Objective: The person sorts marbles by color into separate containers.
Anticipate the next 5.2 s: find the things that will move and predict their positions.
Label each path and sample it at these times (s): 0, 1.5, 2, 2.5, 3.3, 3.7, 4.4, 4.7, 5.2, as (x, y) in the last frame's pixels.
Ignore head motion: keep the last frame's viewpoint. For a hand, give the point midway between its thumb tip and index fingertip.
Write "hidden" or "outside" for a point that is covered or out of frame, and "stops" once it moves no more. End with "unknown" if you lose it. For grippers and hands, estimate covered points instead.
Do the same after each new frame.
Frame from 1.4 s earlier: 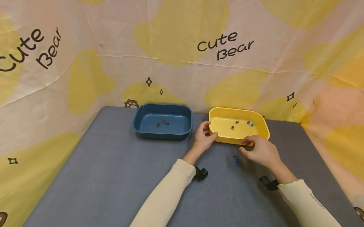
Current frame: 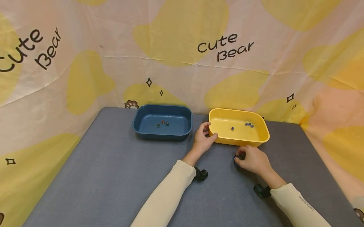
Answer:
blue marble: (235, 158) (236, 156) (238, 147) (241, 133) (238, 132) (237, 133) (237, 133) stops
right hand: (235, 159) (236, 155) (238, 148) (240, 134) (237, 131) (236, 132) (237, 132) (236, 132) (237, 127)

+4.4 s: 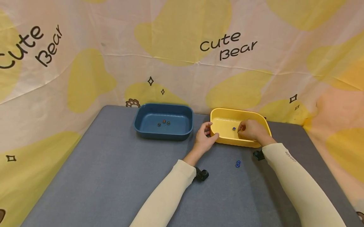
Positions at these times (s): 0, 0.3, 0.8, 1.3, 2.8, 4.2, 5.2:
blue marble: (239, 133) (239, 133) (238, 130) (244, 123) stops
blue marble: (238, 162) (238, 162) (238, 162) (238, 162) (238, 162) (240, 162) (246, 145)
right hand: (238, 133) (238, 132) (239, 127) (244, 131) (239, 161) (238, 161) (244, 147)

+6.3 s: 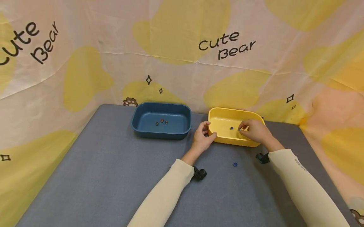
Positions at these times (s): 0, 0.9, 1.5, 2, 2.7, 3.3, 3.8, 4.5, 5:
blue marble: (239, 131) (236, 130) (236, 132) (236, 130) (235, 123) stops
right hand: (238, 131) (236, 130) (236, 131) (235, 128) (238, 131) (242, 150) (236, 162) (235, 164) (234, 167)

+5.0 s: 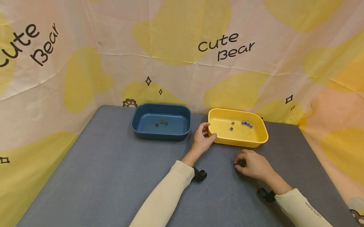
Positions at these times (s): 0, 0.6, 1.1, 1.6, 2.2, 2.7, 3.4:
blue marble: (235, 166) (238, 157) (241, 144) (240, 132) (238, 130) (235, 132) (235, 132)
right hand: (234, 167) (237, 158) (239, 145) (239, 134) (236, 131) stops

